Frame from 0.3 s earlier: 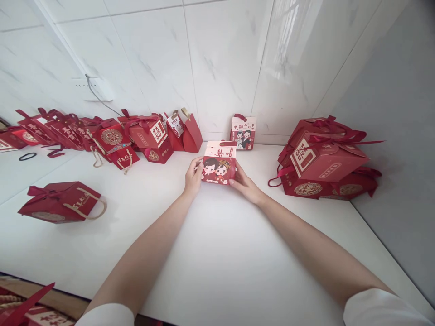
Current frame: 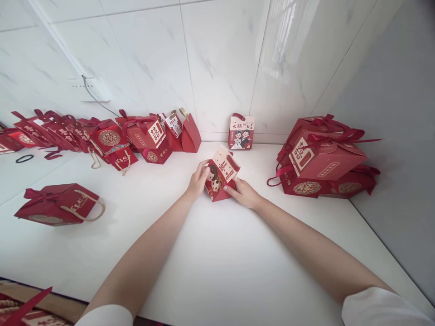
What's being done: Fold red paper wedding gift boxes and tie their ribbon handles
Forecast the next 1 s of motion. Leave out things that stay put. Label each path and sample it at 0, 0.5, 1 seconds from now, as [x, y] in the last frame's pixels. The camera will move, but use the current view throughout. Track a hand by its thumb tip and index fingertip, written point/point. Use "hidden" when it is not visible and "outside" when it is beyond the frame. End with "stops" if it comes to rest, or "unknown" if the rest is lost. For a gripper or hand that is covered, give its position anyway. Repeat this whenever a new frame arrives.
left hand: [210, 170]/[211, 161] [221, 179]/[210, 157] [206, 167]/[214, 158]
right hand: [225, 187]/[222, 172] [230, 180]/[229, 162] [225, 185]/[235, 157]

